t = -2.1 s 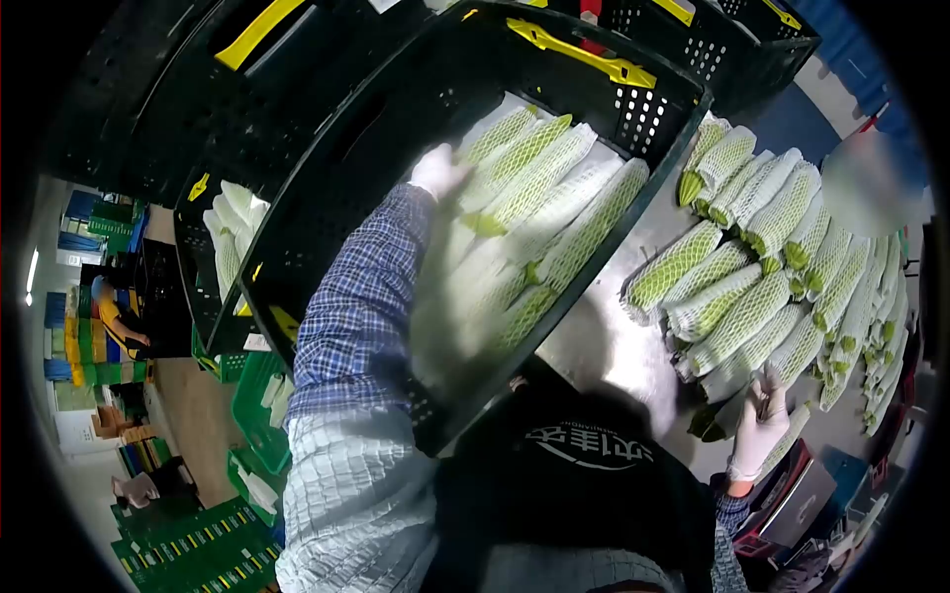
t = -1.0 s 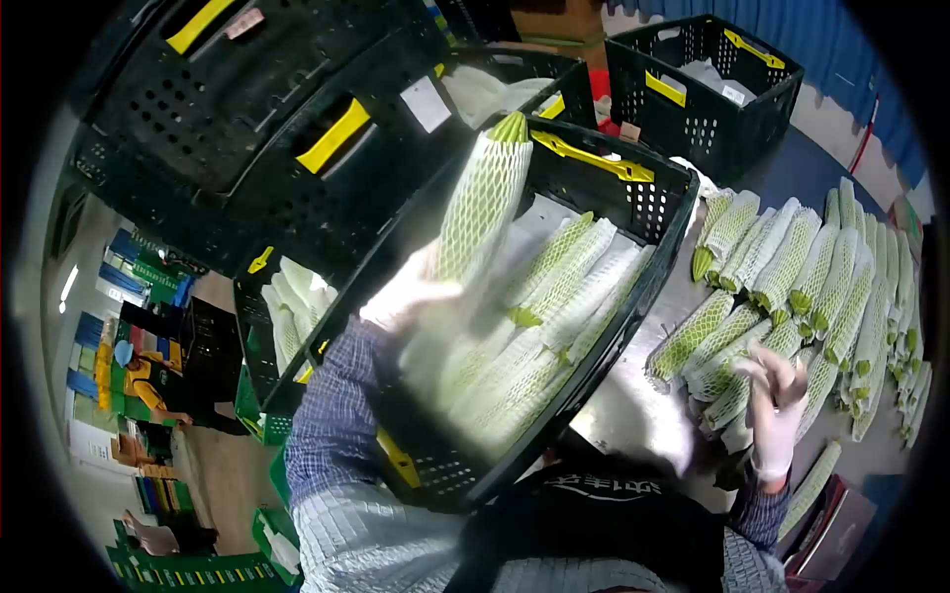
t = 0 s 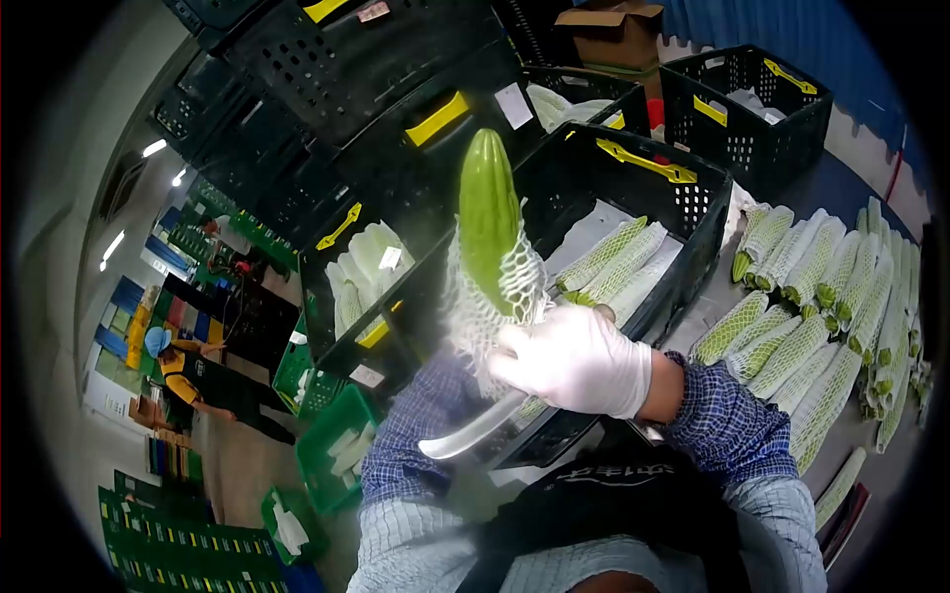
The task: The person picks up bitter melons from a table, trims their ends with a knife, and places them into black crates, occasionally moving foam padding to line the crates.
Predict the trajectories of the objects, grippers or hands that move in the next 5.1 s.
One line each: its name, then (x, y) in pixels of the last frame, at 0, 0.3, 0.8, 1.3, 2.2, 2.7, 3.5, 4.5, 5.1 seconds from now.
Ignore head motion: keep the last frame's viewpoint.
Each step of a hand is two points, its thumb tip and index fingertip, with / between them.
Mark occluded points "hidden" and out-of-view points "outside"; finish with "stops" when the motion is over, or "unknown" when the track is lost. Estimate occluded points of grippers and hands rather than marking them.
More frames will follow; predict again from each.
curved knife: (478, 425) (494, 443) (511, 399) (503, 402) (569, 291) (577, 245) (640, 161) (612, 137) (498, 388)
bitter melon in foam net: (493, 259) (487, 261) (485, 310) (472, 309) (429, 232) (345, 444) hidden hidden hidden
bitter melon in foam net: (601, 254) (601, 254) (601, 254) hidden hidden hidden (601, 252) (529, 235) (511, 242)
left hand: (518, 300)/(541, 276) (514, 278)/(535, 256) (511, 267)/(522, 240) (483, 277)/(489, 245) (479, 288)/(467, 233) (333, 434)/(336, 427) (581, 253)/(580, 248) (522, 307)/(551, 268) (517, 338)/(547, 286)
right hand: (520, 372)/(493, 359) (538, 384)/(515, 373) (558, 349)/(525, 340) (536, 362)/(496, 345) (546, 295)/(524, 258) (539, 261)/(523, 237) (611, 182)/(603, 178) (577, 169)/(586, 125) (516, 315)/(501, 301)

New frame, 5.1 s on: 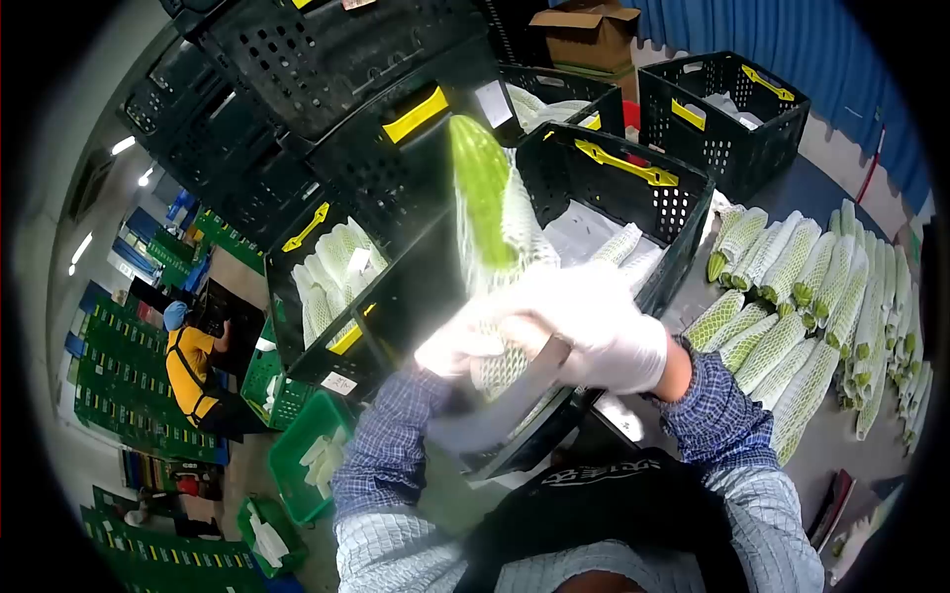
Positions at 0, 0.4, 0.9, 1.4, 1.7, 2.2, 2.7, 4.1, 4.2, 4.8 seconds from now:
curved knife: (505, 403) (513, 400) (502, 409) (611, 425) (658, 223) (538, 300) (541, 206) (447, 437) (480, 392) hidden
bitter melon in foam net: (497, 245) (515, 236) (565, 269) (557, 283) (553, 317) (520, 236) (496, 258) (415, 304) (422, 303) (729, 328)
left hand: (513, 347)/(538, 291) (540, 305)/(500, 238) (497, 301)/(475, 244) (498, 293)/(467, 247) (491, 254)/(474, 227) (488, 256)/(502, 210) (514, 329)/(509, 256) (363, 298)/(435, 257) (369, 290)/(443, 251) (683, 309)/(684, 267)
right hand: (519, 325)/(505, 311) (548, 371)/(552, 364) (543, 377)/(536, 366) (612, 379)/(606, 371) (665, 265)/(610, 270) (525, 326)/(556, 217) (600, 205)/(568, 154) (472, 369)/(449, 340) (493, 325)/(477, 288) (718, 394)/(727, 321)

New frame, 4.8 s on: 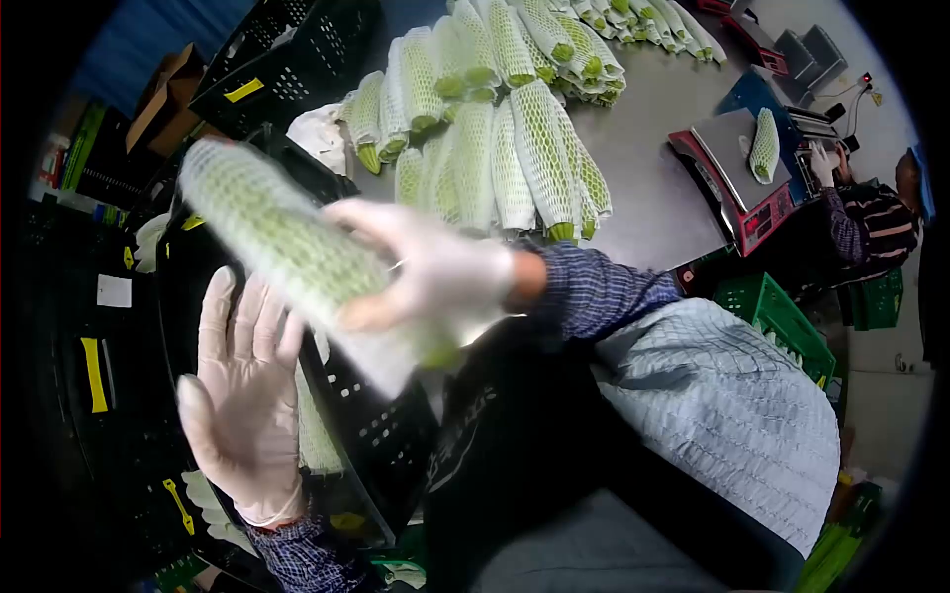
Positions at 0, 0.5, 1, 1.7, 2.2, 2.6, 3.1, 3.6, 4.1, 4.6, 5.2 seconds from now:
curved knife: hidden hidden hidden (473, 152) (137, 175) (224, 478) (227, 496) (264, 527) (223, 485) (247, 428) (167, 222)
bitter melon in foam net: (304, 259) (652, 166) (652, 163) (652, 163) (652, 163) (652, 163) (652, 163) hidden hidden hidden hidden
bitter melon in foam net: hidden (292, 284) (292, 284) (253, 285) (195, 320) (168, 347) (207, 341) (182, 366) (185, 421) (214, 400) (231, 384)
left hand: (175, 385)/(221, 280) (173, 370)/(183, 349) (281, 361)/(276, 365) (240, 281)/(258, 285) (227, 389)/(222, 330) (240, 402)/(220, 349) (265, 394)/(219, 366) (222, 429)/(209, 368) (174, 453)/(189, 389) (173, 430)/(183, 392) (182, 410)/(197, 369)
right hand: (354, 332)/(317, 241) (647, 182)/(656, 165) (638, 149)/(643, 126) (509, 185)/(481, 176) (170, 233)/(146, 183) (194, 394)/(145, 387) (245, 434)/(183, 432) (251, 455)/(200, 455) (215, 411)/(144, 390) (250, 357)/(188, 363) (194, 275)/(187, 260)

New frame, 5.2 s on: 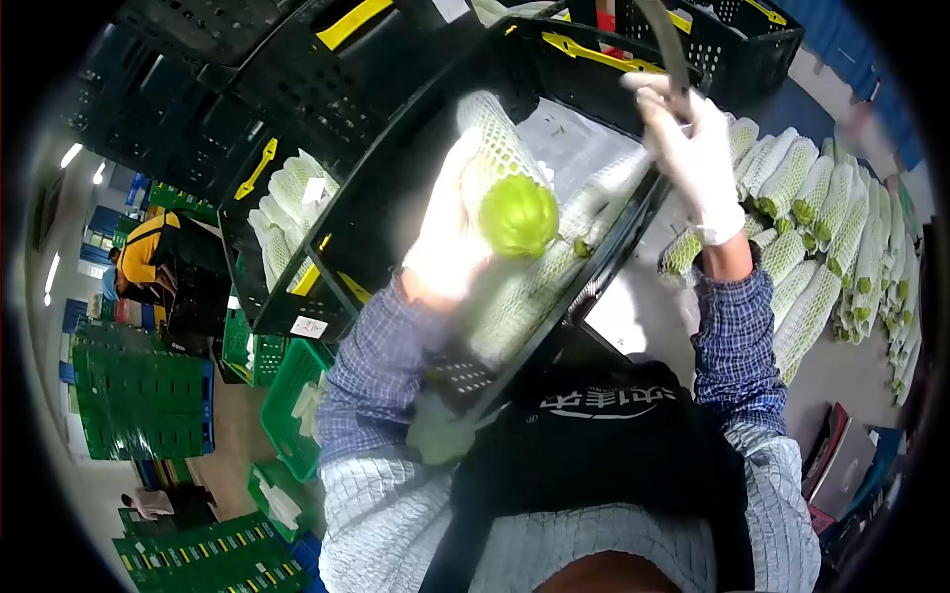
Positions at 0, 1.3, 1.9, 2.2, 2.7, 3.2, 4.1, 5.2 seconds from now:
curved knife: (669, 52) hidden (819, 380) (827, 367) (831, 352) (831, 362) (851, 408) (845, 444)
bitter melon in foam net: (506, 175) (812, 415) stops
bunch of netted bitter melons: (772, 289) (772, 289) (772, 289) (763, 303) (757, 304) (769, 335) (793, 374) (808, 387)
left hand: (474, 139)/(516, 134) (653, 204)/(649, 163) (762, 205)/(740, 187) (739, 216)/(714, 224) (744, 229)/(732, 238) (762, 272)/(758, 280) (790, 324)/(773, 305) (815, 407)/(842, 362)
right hand: (642, 102)/(635, 83) (802, 431)/(827, 431) (810, 393)/(814, 392) (814, 369)/(805, 367) (821, 350)/(807, 347) (826, 376)/(818, 368) (844, 416)/(839, 417) (840, 453)/(844, 446)

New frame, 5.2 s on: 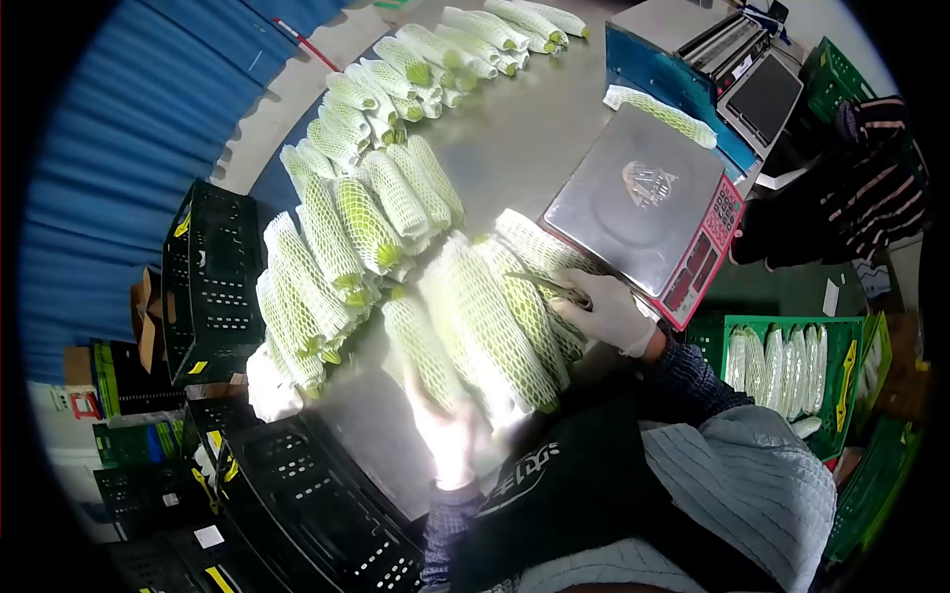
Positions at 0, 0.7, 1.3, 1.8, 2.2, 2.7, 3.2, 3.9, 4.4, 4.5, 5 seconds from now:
curved knife: (549, 286) (526, 327) (538, 310) (440, 106) (435, 90) (440, 90) (442, 82) (432, 76) (409, 88) (405, 92) (407, 84)
left hand: (460, 398)/(405, 359) (475, 414)/(416, 388) (445, 427)/(404, 405) (387, 418)/(385, 409) (413, 410)/(407, 406) (419, 417)/(411, 411) (411, 417)/(411, 412) (409, 414)/(408, 410) (414, 419)/(414, 415) stops
right hand: (556, 306)/(558, 277) (538, 338)/(537, 305) (527, 315)/(521, 292) (431, 141)/(429, 145) (420, 117)/(421, 121) (423, 112)/(415, 111) (424, 104)/(415, 104) (416, 100)/(408, 105) (400, 113)/(410, 111) (396, 117)/(410, 110) (396, 108)/(406, 104)

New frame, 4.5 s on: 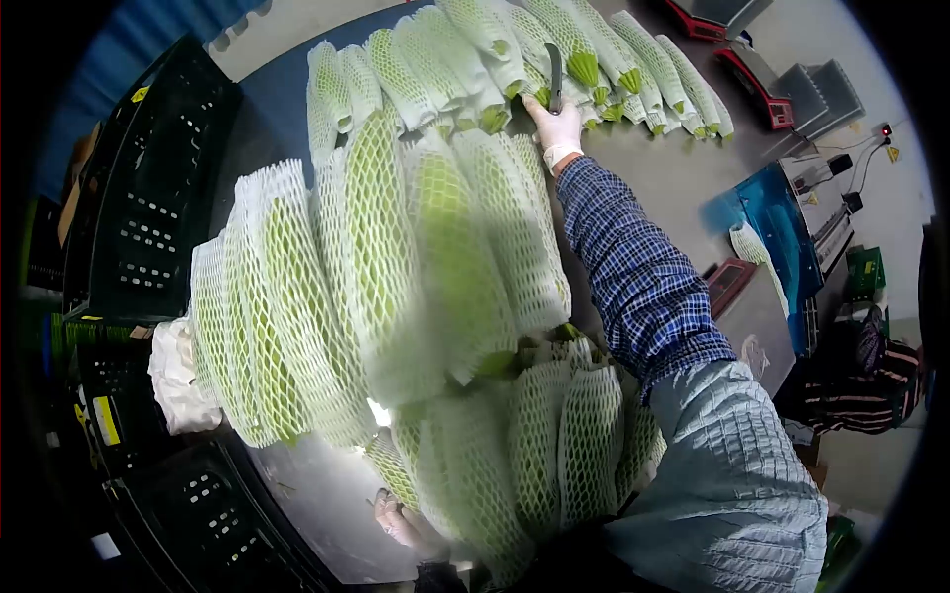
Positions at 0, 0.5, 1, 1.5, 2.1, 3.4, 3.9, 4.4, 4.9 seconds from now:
curved knife: (555, 76) (564, 67) (583, 67) (611, 111) (283, 571) (325, 490) (324, 491) (330, 494) (284, 540)
bitter melon in foam net: (487, 96) (487, 96) (487, 96) (487, 96) (487, 96) (487, 96) (482, 85) (491, 73) (634, 173)
left hand: (388, 505)/(385, 495) (401, 506)/(391, 497) (401, 507)/(389, 497) (397, 509)/(393, 498) (408, 545)/(360, 507) (367, 502)/(369, 499) (367, 502)/(369, 498) (373, 503)/(371, 503) (336, 540)/(339, 539)
right hand: (525, 98)/(540, 99) (531, 86)/(540, 88) (544, 90)/(553, 83) (592, 140)/(586, 141) (382, 580)/(339, 506) (507, 116)/(489, 105) (483, 73)/(476, 84) (499, 50)/(486, 69) (691, 247)/(668, 241)

